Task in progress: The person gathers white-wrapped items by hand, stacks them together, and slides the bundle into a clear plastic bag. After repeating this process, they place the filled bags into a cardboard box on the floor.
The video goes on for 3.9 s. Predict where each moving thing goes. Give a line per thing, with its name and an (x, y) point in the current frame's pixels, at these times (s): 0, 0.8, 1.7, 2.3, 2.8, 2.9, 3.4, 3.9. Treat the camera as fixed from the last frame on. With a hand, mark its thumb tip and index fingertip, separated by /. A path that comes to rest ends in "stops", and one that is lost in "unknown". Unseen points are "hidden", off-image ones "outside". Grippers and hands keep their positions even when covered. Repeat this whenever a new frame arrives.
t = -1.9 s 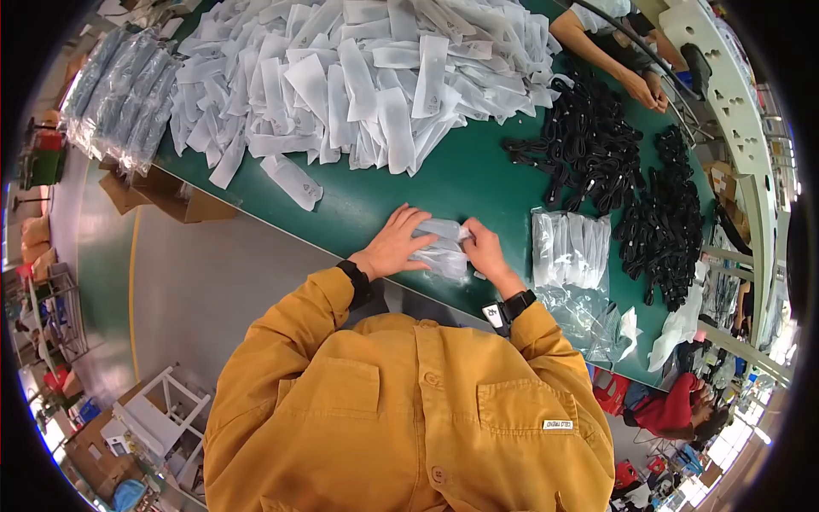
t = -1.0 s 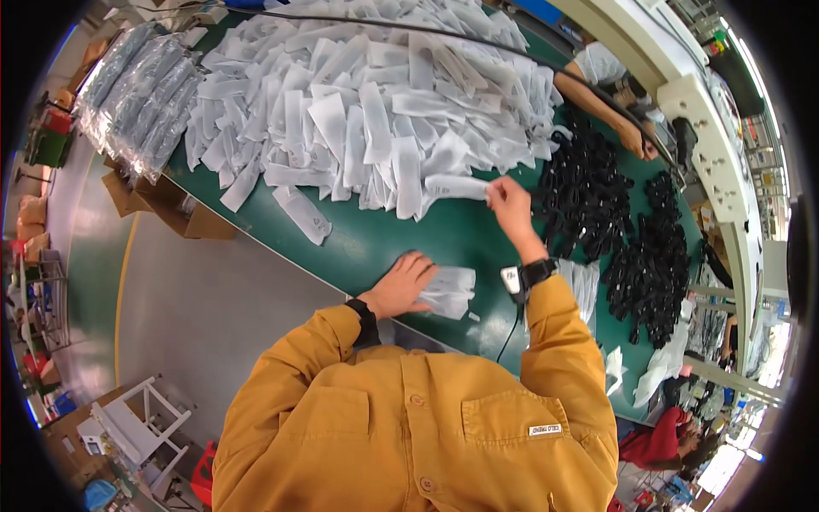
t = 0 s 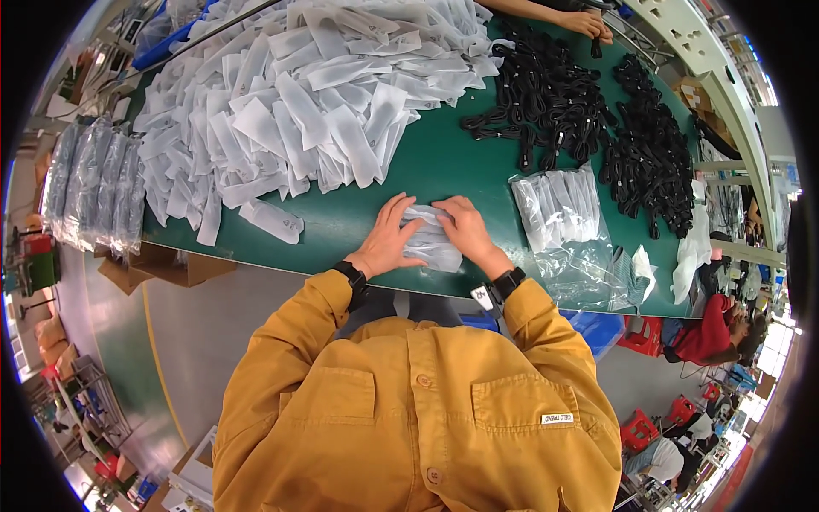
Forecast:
clear plastic bag of packets: (564, 233) (564, 233) (567, 227) (552, 215) (546, 210) (543, 208) (545, 211) (530, 205)
stack of white-wrapped packets: (430, 237) (410, 224) (568, 301) (553, 227) (533, 207) (526, 207) (530, 202) (519, 207)
left hand: (422, 262)/(425, 222) (401, 208)/(409, 201) (571, 286)/(569, 281) (560, 287)/(562, 286) (559, 283)/(560, 282) (555, 280)/(556, 279) (559, 305)/(558, 303) (560, 267)/(554, 260)
right hand: (434, 226)/(434, 200) (406, 248)/(415, 203) (567, 319)/(569, 295) (551, 242)/(542, 232) (518, 222)/(545, 207) (511, 223)/(547, 205) (500, 211)/(539, 187) (504, 231)/(532, 204)

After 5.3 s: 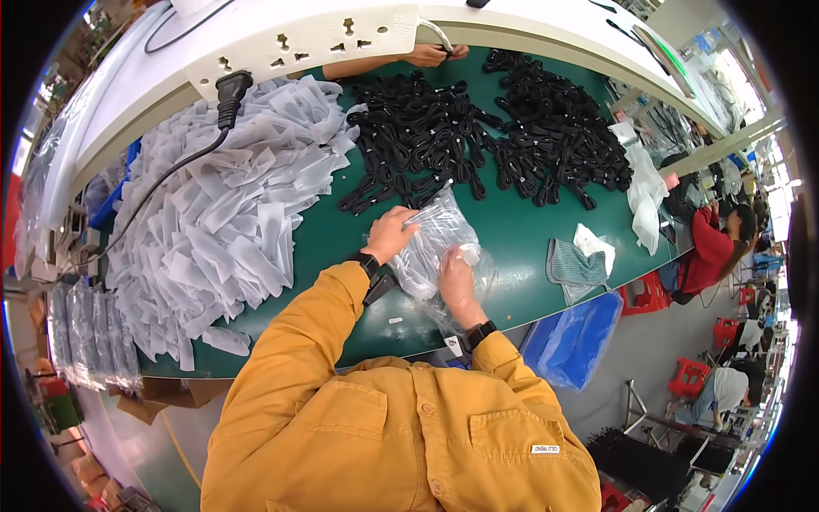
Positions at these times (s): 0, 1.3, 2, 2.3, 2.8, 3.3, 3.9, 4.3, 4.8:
clear plastic bag of packets: (438, 250) (423, 256) (425, 250) (433, 247) (425, 248) (423, 257) stops
stack of white-wrapped packets: (426, 266) (411, 270) (406, 255) (412, 248) hidden hidden hidden hidden hidden
white-wrapped packet: (227, 340) (227, 340) (227, 340) (227, 340) (227, 340) (227, 340) (262, 328) (274, 326) (269, 332)
left hand: (420, 231)/(416, 215) (452, 321)/(450, 301) (438, 322)/(446, 314) (457, 323)/(456, 319) (451, 318)/(450, 314) (389, 315)/(387, 305) (246, 317)/(242, 322) (246, 328)/(250, 325) (262, 325)/(261, 322)
right hand: (439, 259)/(451, 254) (400, 282)/(405, 281) (383, 255)/(395, 263) (395, 257)/(405, 257) (421, 251)/(429, 257) (438, 284)/(439, 283) (321, 295)/(319, 288) (294, 334)/(291, 318) (287, 339)/(290, 335)

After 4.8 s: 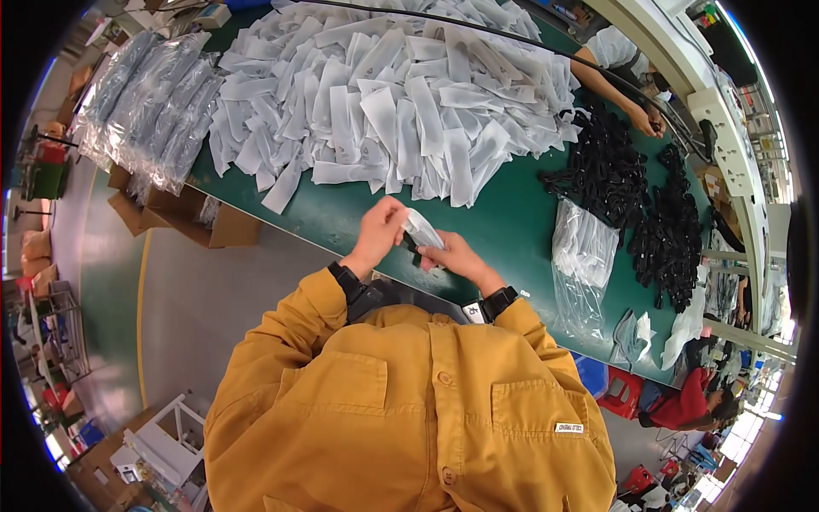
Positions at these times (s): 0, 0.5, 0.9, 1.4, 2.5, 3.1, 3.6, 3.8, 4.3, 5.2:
white-wrapped packet: (422, 232) (435, 244) (440, 245) (450, 249) (474, 288) (474, 293) (478, 293) hidden hidden hidden
white-wrapped packet: hidden hidden hidden hidden (476, 221) (510, 230) (472, 250) (466, 264) hidden hidden
stack of white-wrapped packets: hidden hidden hidden hidden hidden hidden hidden (467, 276) (458, 283) (450, 263)
left hand: (405, 219)/(405, 214) (430, 250)/(426, 237) (418, 250)/(410, 241) (428, 260)/(436, 245) (450, 283)/(456, 278) (449, 287)/(456, 281) (452, 290)/(458, 282) (456, 286)/(460, 278) (449, 290)/(452, 284) (426, 275)/(444, 257)
right hand: (421, 248)/(420, 245) (426, 264)/(420, 263) (433, 265)/(428, 263) (447, 217)/(453, 198) (475, 248)/(498, 236) (501, 225)/(496, 231) (480, 271)/(490, 260) (473, 282)/(480, 269) (465, 287)/(472, 276) (463, 211)/(472, 201)

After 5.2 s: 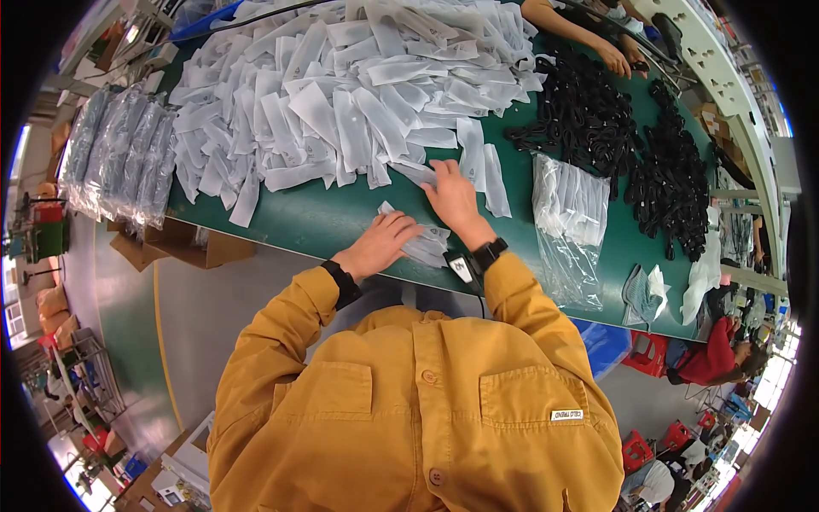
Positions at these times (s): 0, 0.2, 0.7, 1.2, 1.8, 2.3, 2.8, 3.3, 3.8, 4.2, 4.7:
white-wrapped packet: (471, 152) (471, 152) (468, 153) (437, 206) hidden hidden hidden hidden hidden hidden hidden
white-wrapped packet: (415, 173) (408, 197) hidden hidden hidden hidden hidden hidden hidden hidden hidden
stack of white-wrapped packets: (424, 243) (426, 242) (431, 245) (438, 237) (423, 227) (549, 340) (548, 313) (558, 279) (544, 249) (568, 240) (571, 233)
left hand: (402, 259)/(416, 238) (404, 252)/(418, 225) (412, 265)/(430, 232) (417, 253)/(441, 220) (404, 243)/(426, 212) (516, 330)/(538, 321) (507, 298)/(521, 288) (513, 281)/(520, 273) (515, 286)/(514, 283) (514, 294)/(512, 291) (629, 381)/(646, 374)
right hand: (426, 187)/(434, 175) (428, 214)/(433, 202) (459, 178)/(472, 169) (448, 231)/(454, 206) (425, 245)/(432, 204) (524, 362)/(559, 345) (531, 339)/(565, 320) (543, 303)/(571, 289) (530, 276)/(559, 262) (549, 249)/(585, 246) (556, 239)/(566, 224)

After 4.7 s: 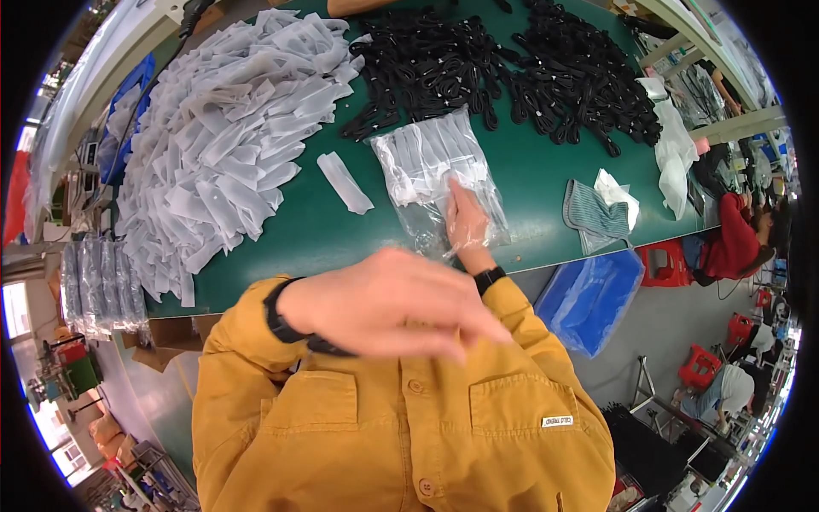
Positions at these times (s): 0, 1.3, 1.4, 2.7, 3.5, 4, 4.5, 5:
white-wrapped packet: (344, 182) (344, 182) (344, 182) (279, 229) (308, 261) (315, 269) hidden hidden
white-wrapped packet: hidden hidden hidden hidden (308, 205) (299, 229) (310, 248) hidden
white-wrapped packet: hidden hidden hidden hidden (323, 182) (323, 182) (317, 188) (333, 244)
left hand: (463, 357)/(500, 338) outside outside (271, 271)/(270, 252) (303, 270)/(304, 254) (317, 273)/(317, 263) (321, 271)/(320, 259) (320, 273)/(320, 248)
right hand: (447, 200)/(450, 180) (436, 186)/(440, 179) (435, 186)/(439, 180) (286, 224)/(286, 219) (324, 217)/(319, 202) (325, 239)/(319, 229) (332, 199)/(327, 188) (310, 200)/(300, 188)

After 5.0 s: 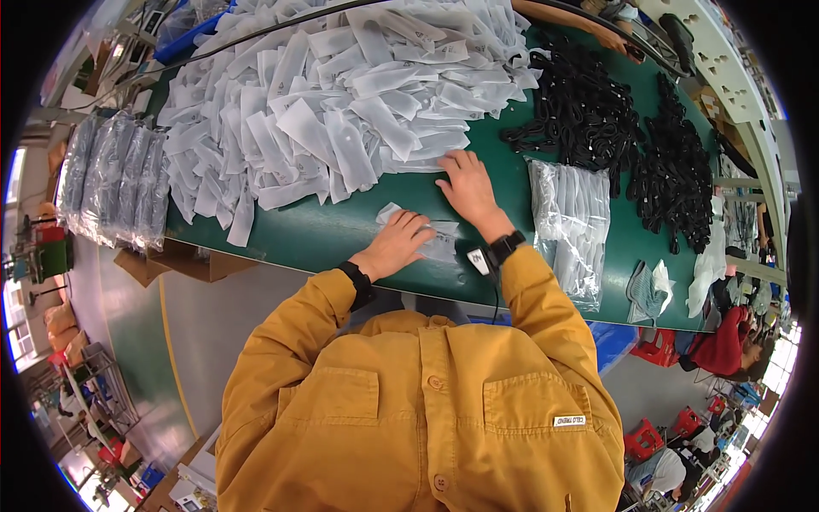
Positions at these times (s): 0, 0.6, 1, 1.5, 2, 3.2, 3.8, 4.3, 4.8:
white-wrapped packet: (438, 143) (430, 146) (421, 176) hidden hidden hidden hidden hidden hidden
stack of white-wrapped packets: (433, 241) (430, 237) (434, 241) (428, 232) (463, 279) (537, 253) (535, 254) (537, 251) (542, 249)
left hand: (417, 258)/(432, 235) (413, 261)/(428, 228) (416, 261)/(431, 217) (417, 259)/(431, 211) (461, 270)/(481, 237) (523, 301)/(531, 299) (519, 274)/(518, 266) (519, 298)/(518, 294) (525, 308)/(526, 303)
right hand: (442, 183)/(440, 166) (449, 158)/(451, 145) (446, 200)/(441, 182) (427, 255)/(433, 214) (464, 309)/(481, 267) (523, 278)/(546, 264) (517, 264)/(552, 256) (520, 254)/(554, 248) (524, 250)/(529, 225)

